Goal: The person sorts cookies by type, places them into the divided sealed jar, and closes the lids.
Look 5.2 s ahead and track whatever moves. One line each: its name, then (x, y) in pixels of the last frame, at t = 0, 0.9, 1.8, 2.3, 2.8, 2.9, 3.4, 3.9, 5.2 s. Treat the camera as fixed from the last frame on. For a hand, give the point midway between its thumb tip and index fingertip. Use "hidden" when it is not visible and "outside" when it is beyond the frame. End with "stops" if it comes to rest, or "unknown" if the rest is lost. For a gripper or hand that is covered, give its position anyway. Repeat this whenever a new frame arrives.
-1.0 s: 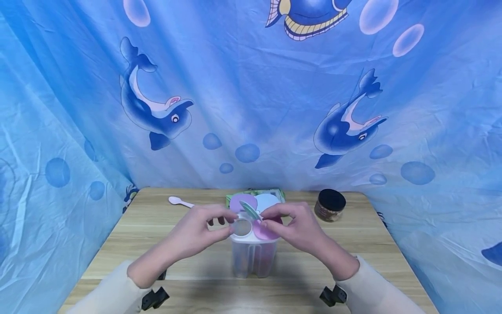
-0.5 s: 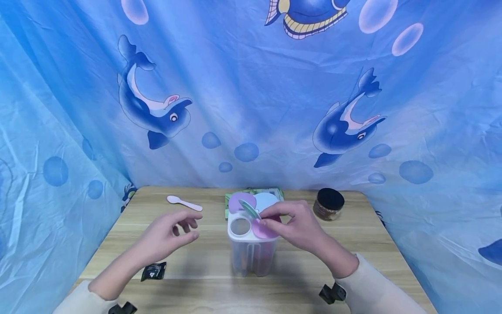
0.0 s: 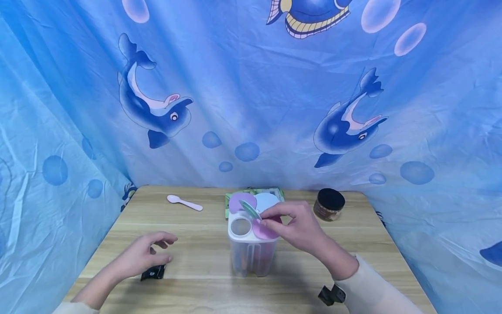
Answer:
black cookie packet: (153, 273) (155, 270) (157, 264) (159, 256) (178, 232) (185, 227) (216, 216) (235, 217) (244, 229)
left hand: (170, 250) (151, 269) (152, 268) (155, 258) (170, 231) (176, 226) (207, 214) (227, 213) (241, 231)

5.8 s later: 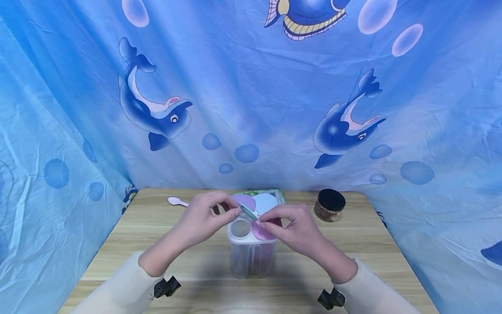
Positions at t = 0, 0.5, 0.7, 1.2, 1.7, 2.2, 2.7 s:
green lid flap of the divided jar: (248, 212) (245, 214) (244, 215) (241, 221) (240, 226) stops
left hand: (235, 214) (242, 209) (241, 210) (233, 222) (227, 234) (228, 236) (226, 211)
right hand: (255, 225) (256, 227) (256, 226) (267, 230) (270, 233) (271, 234) (270, 217)

